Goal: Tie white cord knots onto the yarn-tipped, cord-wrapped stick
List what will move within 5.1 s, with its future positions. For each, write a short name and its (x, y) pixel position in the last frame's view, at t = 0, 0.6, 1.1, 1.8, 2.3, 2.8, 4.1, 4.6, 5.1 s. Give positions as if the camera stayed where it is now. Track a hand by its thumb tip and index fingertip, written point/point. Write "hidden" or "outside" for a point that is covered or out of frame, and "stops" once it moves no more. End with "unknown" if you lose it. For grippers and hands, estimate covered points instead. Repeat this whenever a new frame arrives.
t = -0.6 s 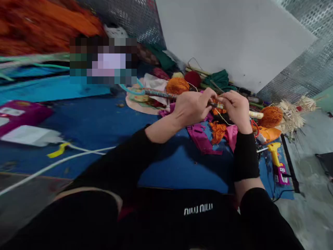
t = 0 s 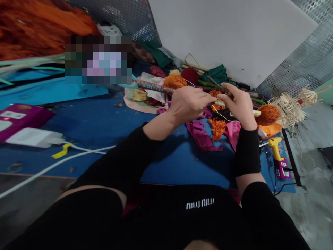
cord-wrapped stick with orange yarn tip: (219, 103) (207, 87) (214, 84) (212, 73) (211, 75) (211, 91) (213, 97) (201, 81) (205, 78)
white cord: (221, 114) (236, 88) (226, 87) (207, 86) (204, 86) (211, 111) (220, 95) (236, 85) hidden
left hand: (210, 101)/(214, 100) (196, 85)/(202, 84) (198, 85)/(204, 84) (198, 81)/(205, 77) (197, 83)/(203, 81) (204, 92)/(207, 90) (208, 95)/(211, 94) (189, 79)/(194, 76) (190, 82)/(197, 79)
right hand: (220, 95)/(219, 89) (276, 92)/(277, 88) unknown

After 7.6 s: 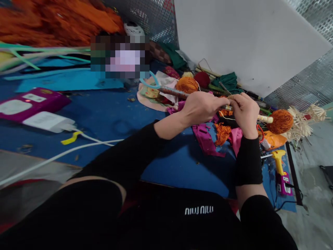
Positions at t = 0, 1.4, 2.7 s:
cord-wrapped stick with orange yarn tip: (226, 107) (224, 91) (223, 93)
white cord: (227, 115) (234, 101) (219, 108)
left hand: (220, 105)/(224, 104) (209, 92)/(216, 90) (214, 96)/(217, 95)
right hand: (231, 97)/(225, 100) (262, 102)/(264, 102) (224, 96)/(221, 97)

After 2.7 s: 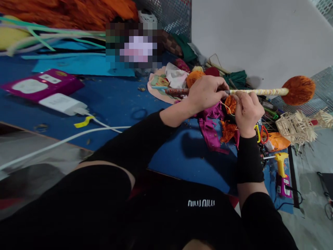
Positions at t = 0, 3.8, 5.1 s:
cord-wrapped stick with orange yarn tip: (234, 92) (215, 17) (214, 15)
left hand: (225, 93)/(227, 93) (210, 29)/(199, 29) (207, 29)/(202, 29)
right hand: (236, 94)/(232, 95) (274, 128)/(276, 126) unknown

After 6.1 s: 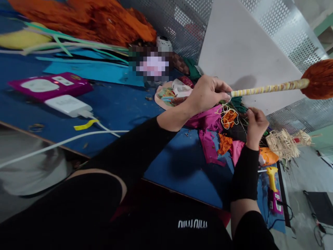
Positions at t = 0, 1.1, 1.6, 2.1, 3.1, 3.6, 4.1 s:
cord-wrapped stick with orange yarn tip: (240, 93) (234, 114) (233, 120) (234, 113) (235, 105) (240, 106) (239, 102)
white cord: (229, 113) (229, 122) (229, 125) (229, 124) (232, 116) (229, 122) (228, 119)
left hand: (228, 98)/(233, 95) (229, 114)/(230, 114) (230, 120)/(233, 119) (229, 113)/(231, 112) (223, 106)/(227, 105) (230, 109)/(234, 107) (227, 110)/(231, 107)
right hand: (248, 111)/(248, 108) (239, 112)/(234, 114) (237, 112)/(236, 118) (244, 115)/(248, 109) (266, 125)/(269, 123) (234, 111)/(230, 114) (236, 111)/(232, 119)

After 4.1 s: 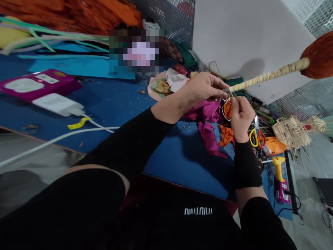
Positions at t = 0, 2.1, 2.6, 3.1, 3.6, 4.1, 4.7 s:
cord-wrapped stick with orange yarn tip: (238, 87) hidden (229, 97) (236, 98) (242, 89) (242, 94) (242, 87)
white cord: (227, 107) (230, 106) (236, 114) (236, 110) (228, 106) (225, 114) (226, 113)
right hand: (235, 97)/(232, 107) (239, 104)/(236, 106) (284, 111)/(287, 112) (271, 109)/(274, 110) (231, 99)/(230, 104) (252, 98)/(242, 112) (260, 95)/(245, 107)

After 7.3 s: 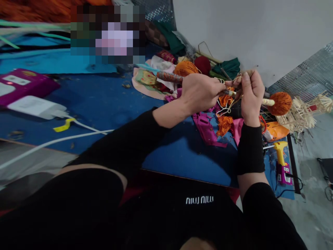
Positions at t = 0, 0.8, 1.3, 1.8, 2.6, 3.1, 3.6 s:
cord-wrapped stick with orange yarn tip: (228, 92) (230, 94) (215, 71) (222, 74) (231, 72) (231, 77) (226, 84)
white cord: (226, 108) (227, 107) (231, 89) (234, 88) (219, 97) (217, 96) hidden
left hand: (222, 90)/(221, 91) (224, 90)/(225, 93) (197, 64)/(205, 60) (208, 76)/(212, 71) (218, 78)/(224, 75) (219, 79)/(223, 78) (219, 85)/(222, 83)
right hand: (246, 71)/(240, 82) (245, 68)/(239, 81) (298, 87)/(298, 89) (274, 88)/(276, 89) (239, 81)/(221, 87) (235, 83)/(220, 93) unknown

